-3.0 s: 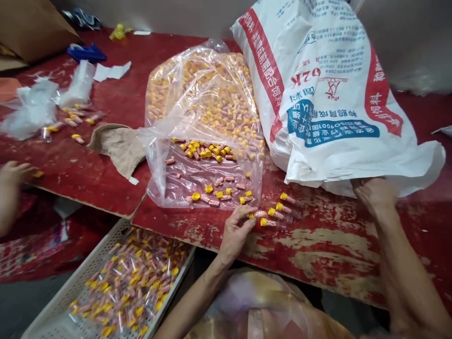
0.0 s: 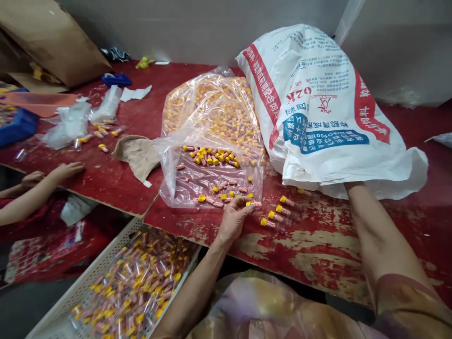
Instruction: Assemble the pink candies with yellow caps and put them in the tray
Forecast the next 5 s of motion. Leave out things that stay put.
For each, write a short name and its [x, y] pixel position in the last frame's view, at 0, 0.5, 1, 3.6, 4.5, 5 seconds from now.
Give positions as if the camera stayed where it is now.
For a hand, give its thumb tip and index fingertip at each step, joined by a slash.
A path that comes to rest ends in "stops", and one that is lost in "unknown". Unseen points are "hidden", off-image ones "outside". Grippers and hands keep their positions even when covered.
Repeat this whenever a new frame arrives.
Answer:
pink candy with yellow cap: [254, 204] [280, 218] [267, 214] [267, 222] [267, 222] hidden
pink candy with yellow cap: hidden hidden hidden [241, 185] [284, 231] hidden
bunch of yellow-capped candy tubes: [279, 213] [279, 213] [279, 213] [279, 213] [279, 213] [295, 206]
left hand: [256, 206]/[250, 201] [277, 217]/[277, 210] [266, 216]/[260, 208] [244, 188]/[237, 180] [277, 231]/[282, 222] [287, 240]/[288, 213]

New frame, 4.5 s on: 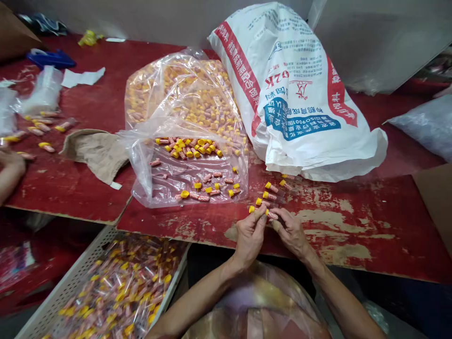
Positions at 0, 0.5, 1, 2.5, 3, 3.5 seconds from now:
bunch of yellow-capped candy tubes: [270, 195] [281, 190] [274, 189] [232, 235] [147, 276] [104, 320]
left hand: [265, 215]/[269, 207] [275, 223]/[275, 197] [266, 219]/[266, 201] [222, 225]/[229, 218] [115, 292]/[132, 284] [69, 334]/[80, 327]
right hand: [273, 220]/[269, 212] [295, 201]/[292, 193] [289, 188]/[288, 173] unknown

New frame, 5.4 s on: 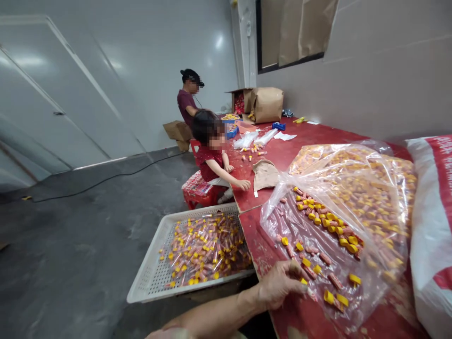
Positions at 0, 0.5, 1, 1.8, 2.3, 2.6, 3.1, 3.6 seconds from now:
clear plastic bag of candies: [343, 221] [343, 221] [343, 221] [343, 221] [343, 221] [324, 188] [327, 196] [325, 198]
pink candy with yellow cap: [307, 285] [312, 292] [304, 276] [313, 299] [285, 263] [205, 232] hidden hidden
clear plastic tube: hidden hidden outside [326, 318] [291, 273] [207, 231] hidden hidden
left hand: [313, 292]/[308, 281] [313, 295]/[312, 285] [304, 274]/[301, 267] [310, 292]/[316, 301] [283, 259]/[284, 258] [211, 233]/[212, 230] [245, 182]/[238, 178] [257, 197]/[259, 196]

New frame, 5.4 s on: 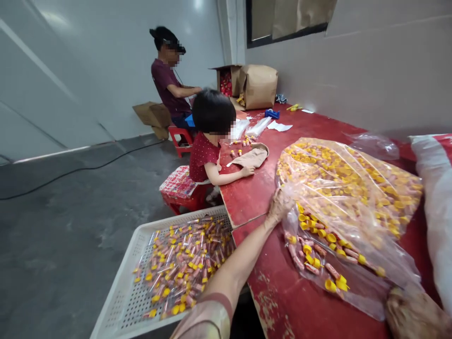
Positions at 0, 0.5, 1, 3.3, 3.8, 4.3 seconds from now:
clear plastic bag of candies: [347, 215] [342, 197] [342, 196] [350, 229] [338, 219] [328, 210]
left hand: [292, 200]/[289, 189] [318, 195]/[313, 188] [303, 196]/[310, 189] [367, 265]/[366, 259] unknown

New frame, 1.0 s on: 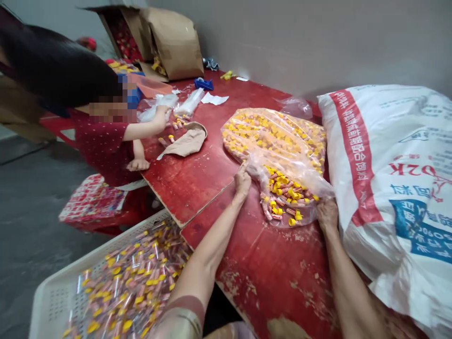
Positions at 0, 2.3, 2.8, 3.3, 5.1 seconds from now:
clear plastic bag of candies: [279, 160] [286, 184] [278, 180] [270, 175] [279, 181]
left hand: [247, 170]/[251, 162] [295, 212]/[295, 208] unknown

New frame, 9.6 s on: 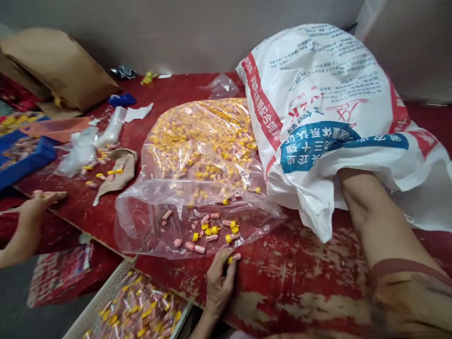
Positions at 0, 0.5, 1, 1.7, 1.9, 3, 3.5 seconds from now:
pink candy with yellow cap: [234, 258] [233, 259] [233, 266] [272, 284] [272, 285] [154, 312] hidden
clear plastic tube: hidden hidden hidden [282, 290] [280, 291] [158, 310] hidden
left hand: [234, 260]/[237, 254] [234, 262]/[234, 252] [233, 272]/[230, 257] [267, 291]/[265, 280] [265, 290]/[270, 281] [160, 310]/[166, 299] [160, 308]/[165, 297]

